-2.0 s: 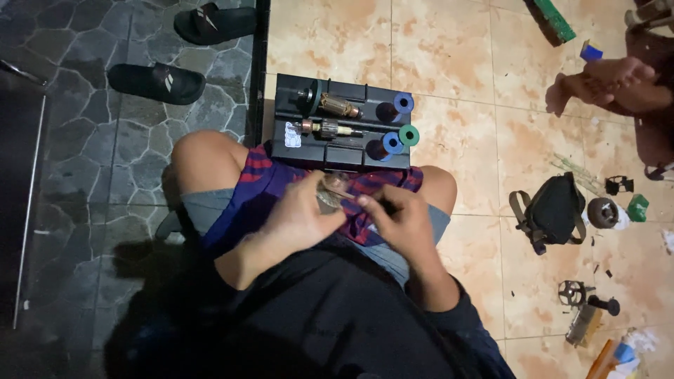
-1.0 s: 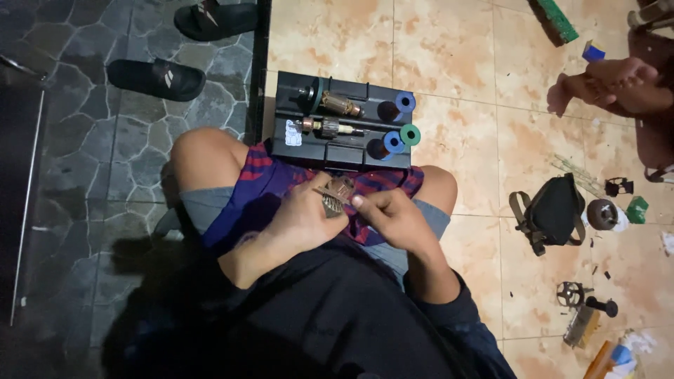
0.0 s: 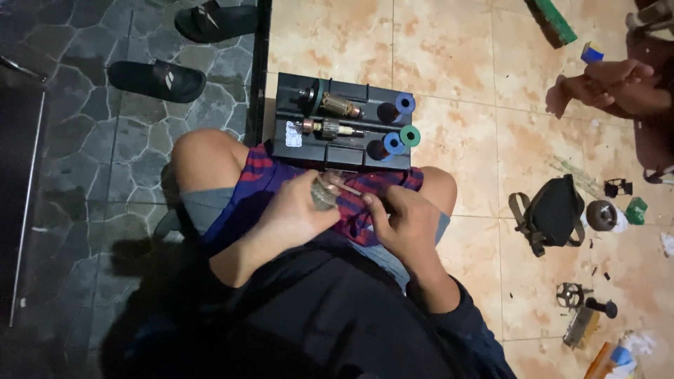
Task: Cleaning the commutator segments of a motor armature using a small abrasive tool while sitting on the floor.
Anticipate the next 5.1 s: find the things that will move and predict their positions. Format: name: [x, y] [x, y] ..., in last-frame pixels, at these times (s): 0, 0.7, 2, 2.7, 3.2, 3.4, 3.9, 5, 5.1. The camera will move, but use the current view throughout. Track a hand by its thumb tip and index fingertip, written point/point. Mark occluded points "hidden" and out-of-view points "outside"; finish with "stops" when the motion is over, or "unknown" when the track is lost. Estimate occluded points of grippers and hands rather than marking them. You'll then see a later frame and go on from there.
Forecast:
metal motor armature with copper commutator: [325, 191] [339, 206] [325, 195] [322, 202] [330, 204] [330, 203] [334, 204] [320, 195] [326, 201]
thin abrasive file: [352, 191] [342, 194] [346, 199] [379, 203] [353, 200] [349, 198] [338, 183] [334, 195] [326, 189]
left hand: [342, 212]/[332, 196] [357, 225]/[347, 209] [339, 216]/[331, 200] [340, 231]/[329, 190] [347, 225]/[337, 200] [349, 220]/[339, 196] [345, 219]/[332, 196] [333, 211]/[317, 189] [337, 216]/[320, 198]
right hand: [365, 194]/[389, 217] [357, 195]/[371, 214] [359, 204]/[378, 223] [394, 206]/[372, 204] [364, 200]/[364, 200] [363, 203]/[367, 207] [356, 191]/[360, 203] [351, 202]/[368, 226] [346, 200]/[367, 225]

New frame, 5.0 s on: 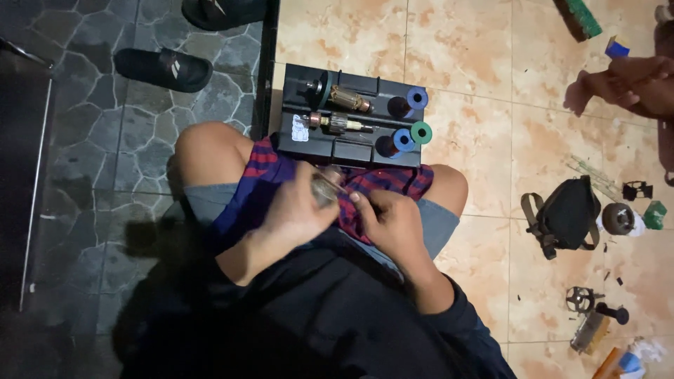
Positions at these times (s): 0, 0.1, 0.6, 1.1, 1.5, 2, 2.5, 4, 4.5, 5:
metal motor armature with copper commutator: [325, 187] [332, 194] [326, 186] [324, 178] [335, 186] [323, 174] [333, 182] [331, 185] [325, 192] [331, 205]
thin abrasive file: [339, 188] [331, 182] [338, 184] [343, 180] [343, 173] [343, 179] [341, 175] hidden [369, 195] [350, 199]
left hand: [338, 204]/[322, 181] [342, 210]/[326, 190] [340, 198]/[324, 178] [332, 194]/[313, 171] [339, 204]/[321, 182] [331, 191]/[310, 166] [341, 200]/[324, 177] [339, 200]/[324, 175] [342, 214]/[327, 179] [342, 227]/[338, 221]
right hand: [357, 196]/[373, 221] [351, 195]/[372, 220] [358, 191]/[378, 219] [357, 190]/[376, 215] [359, 188]/[375, 212] [358, 194]/[375, 217] [358, 187]/[375, 215] [412, 209]/[399, 224] [379, 196]/[376, 217] [361, 222]/[355, 200]

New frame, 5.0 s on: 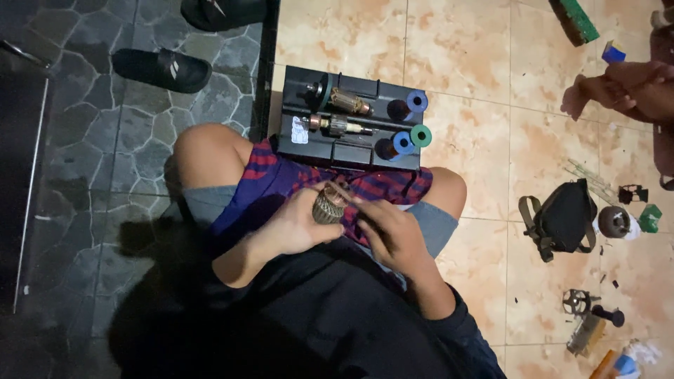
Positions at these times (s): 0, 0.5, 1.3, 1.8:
metal motor armature with copper commutator: [330, 205] [321, 186] [335, 196] [333, 198]
thin abrasive file: [349, 200] [341, 191] [355, 181] [393, 180]
left hand: [341, 228]/[337, 222] [332, 205]/[326, 189] [340, 217]/[336, 195] [334, 218]/[328, 201]
right hand: [359, 223]/[354, 201] [364, 216]/[354, 205] [368, 206]/[368, 204] [393, 187]/[396, 185]

